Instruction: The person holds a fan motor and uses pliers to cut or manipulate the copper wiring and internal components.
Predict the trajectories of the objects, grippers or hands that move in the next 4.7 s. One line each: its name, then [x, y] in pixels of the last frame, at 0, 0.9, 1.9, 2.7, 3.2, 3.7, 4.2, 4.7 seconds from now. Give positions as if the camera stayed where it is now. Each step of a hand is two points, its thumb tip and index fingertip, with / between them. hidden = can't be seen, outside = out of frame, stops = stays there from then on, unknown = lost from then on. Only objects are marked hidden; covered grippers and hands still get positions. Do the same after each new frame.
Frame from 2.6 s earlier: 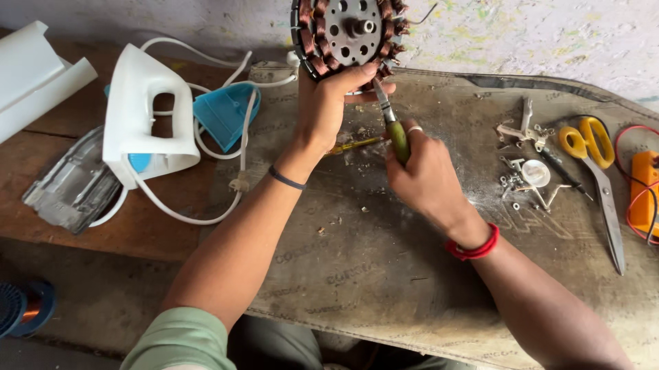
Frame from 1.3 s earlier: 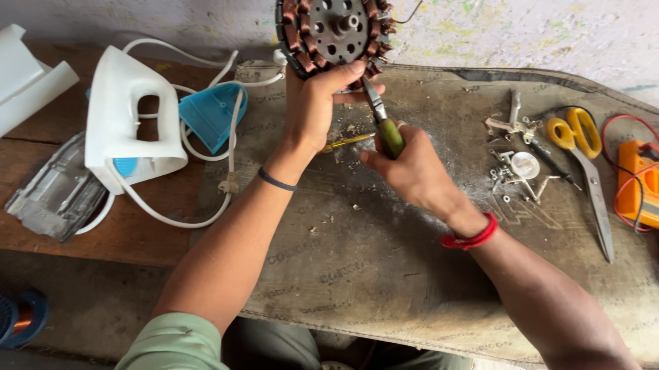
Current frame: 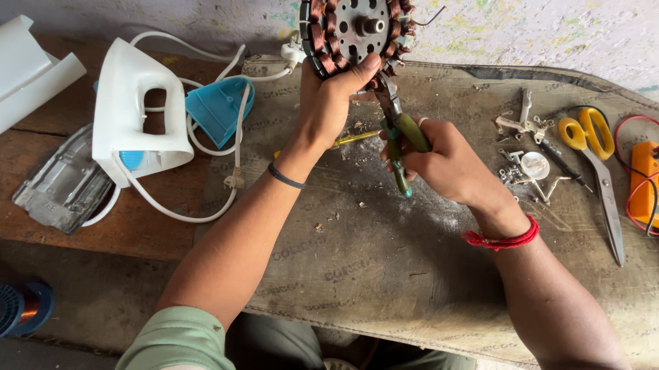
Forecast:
round fan motor with copper coils: [357, 27] [355, 24] [350, 23] [368, 35] [363, 36] [374, 41] [369, 27] [370, 37]
green-handled cutting pliers: [397, 125] [405, 116] [399, 126] [409, 138] [406, 135] [418, 147] [408, 146] [407, 134]
left hand: [372, 57]/[377, 54] [373, 53]/[378, 43] [366, 61]/[376, 57] [363, 94]/[368, 82] [362, 89]/[367, 77] [362, 97]/[379, 80] [361, 93]/[389, 73] [366, 99]/[368, 40]
right hand: [408, 158]/[391, 155] [407, 125]/[412, 116] [409, 164]/[383, 140] [431, 174]/[394, 154] [419, 169]/[393, 158] [449, 179]/[399, 162] [431, 184]/[386, 158] [421, 168]/[393, 145]

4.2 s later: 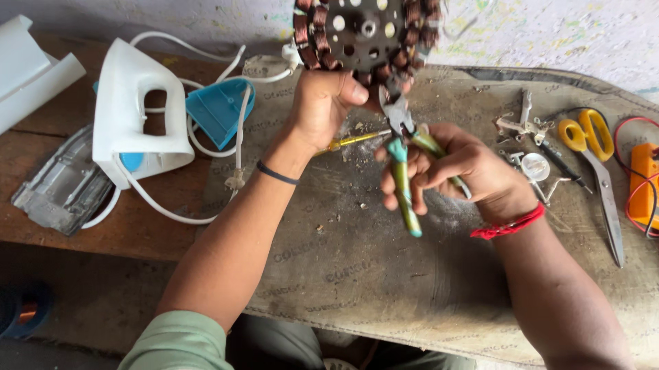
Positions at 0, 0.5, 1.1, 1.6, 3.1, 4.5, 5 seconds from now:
round fan motor with copper coils: [367, 26] [368, 35] [377, 35] [363, 25] [374, 42] [393, 87] [393, 87]
green-handled cutting pliers: [408, 145] [406, 133] [415, 146] [400, 163] [405, 145] [491, 79] [500, 84]
left hand: [360, 92]/[387, 72] [364, 98]/[366, 39] [360, 97]/[369, 82] [374, 61]/[398, 61] [389, 74]/[403, 70] outside/[344, 32] [320, 21]/[339, 39]
right hand: [431, 182]/[386, 157] [421, 166]/[393, 144] [439, 181]/[395, 161] [425, 197]/[368, 179] [398, 165]/[399, 165] [487, 99]/[478, 70] [492, 100]/[491, 75]

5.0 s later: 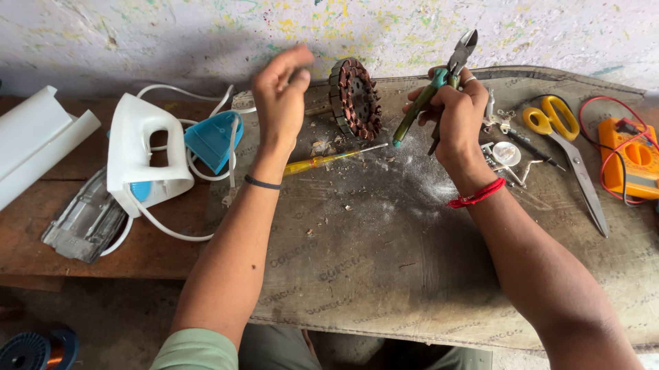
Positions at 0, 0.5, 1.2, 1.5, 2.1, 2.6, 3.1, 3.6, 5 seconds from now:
round fan motor with copper coils: [355, 99] [355, 99] [355, 99] [355, 99] [355, 99] [355, 99] [354, 99] [357, 97] [338, 66]
green-handled cutting pliers: [445, 82] [451, 80] [436, 87] [434, 88] [433, 88] [435, 88] [461, 81] [454, 85] [443, 91]
left hand: [283, 56]/[302, 67] [300, 65]/[306, 68] [265, 65]/[290, 90] [285, 81]/[296, 61] [279, 55]/[277, 48] [290, 76]/[303, 56] [352, 92]/[322, 113] [351, 93]/[347, 103] [338, 89]/[339, 79]
right hand: [442, 97]/[436, 76] [447, 96]/[442, 72] [431, 100]/[426, 78] [431, 102]/[425, 79] [430, 102]/[424, 79] [430, 103]/[424, 80] [454, 95]/[450, 75] [448, 98]/[443, 76] [439, 98]/[432, 82]

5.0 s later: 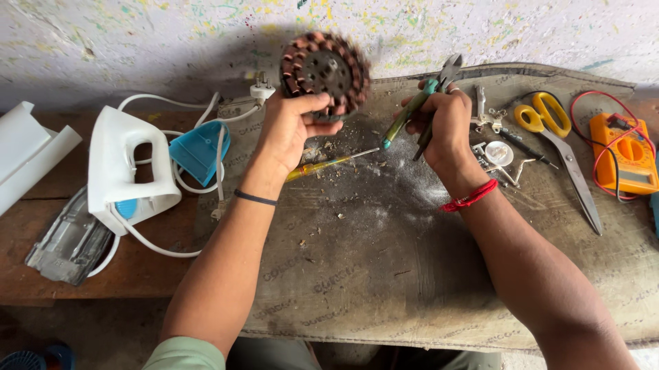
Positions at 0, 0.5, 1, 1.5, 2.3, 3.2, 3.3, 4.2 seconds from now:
round fan motor with copper coils: [325, 75] [310, 72] [307, 73] [300, 71] stops
green-handled cutting pliers: [435, 95] [390, 107] stops
left hand: [327, 99]/[327, 88] [310, 90]/[315, 85] [306, 91]/[315, 89] [299, 88]/[308, 87] stops
right hand: [430, 103]/[423, 86] [395, 113]/[384, 88] [384, 127]/[386, 78] [384, 126]/[389, 87] [384, 124]/[389, 90] [384, 126]/[386, 108] stops

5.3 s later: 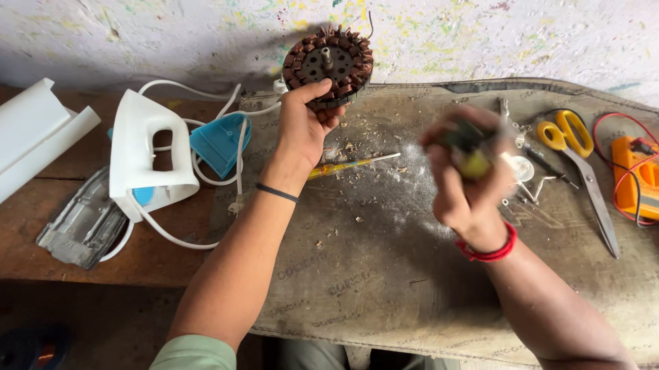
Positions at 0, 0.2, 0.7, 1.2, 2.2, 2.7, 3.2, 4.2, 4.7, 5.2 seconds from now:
round fan motor with copper coils: [327, 67] [330, 69] [320, 68] [328, 73] [336, 76] [336, 52] [321, 42] [322, 46] [327, 49] [320, 48]
green-handled cutting pliers: [468, 144] [400, 127] [385, 149] [375, 154] [377, 156] [382, 147] [376, 135] [371, 140] stops
left hand: [326, 84]/[335, 86] [329, 83]/[335, 84] [327, 87]/[322, 81] [334, 95]/[328, 89] [342, 102]/[337, 97] [344, 86]/[337, 75] [331, 78]/[329, 70] [335, 79]/[326, 75] [340, 83]/[325, 74] [334, 79]/[325, 79]
right hand: [443, 147]/[459, 116] [400, 163]/[384, 119] [399, 179]/[371, 133] [389, 180]/[366, 138] [386, 176]/[369, 153] [351, 178]/[374, 169] [380, 166]/[375, 128] [383, 168]/[365, 140] [382, 167]/[369, 151] [359, 188]/[356, 121]

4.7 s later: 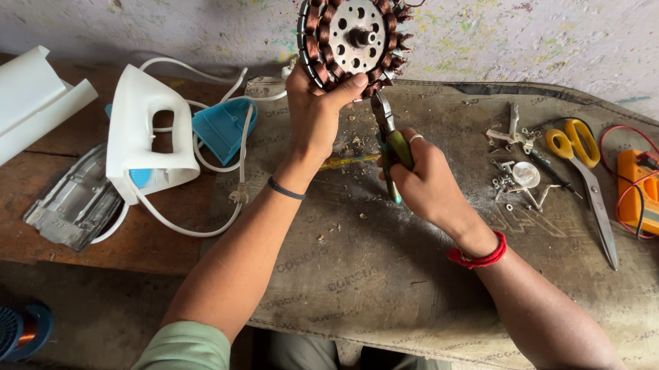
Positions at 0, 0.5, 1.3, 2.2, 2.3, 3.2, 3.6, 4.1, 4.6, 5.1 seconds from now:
green-handled cutting pliers: [391, 142] [390, 139] [389, 136] [406, 124] [401, 126] [397, 139] [391, 142] [398, 130] [396, 138] [394, 140]
right hand: [396, 168]/[384, 149] [373, 188]/[373, 117] [382, 166]/[372, 148] [408, 139]/[407, 126] [409, 148]/[396, 136] [400, 171]/[382, 161] [360, 170]/[384, 175] [401, 157]/[390, 144] [402, 171]/[381, 157] [399, 172]/[380, 163]

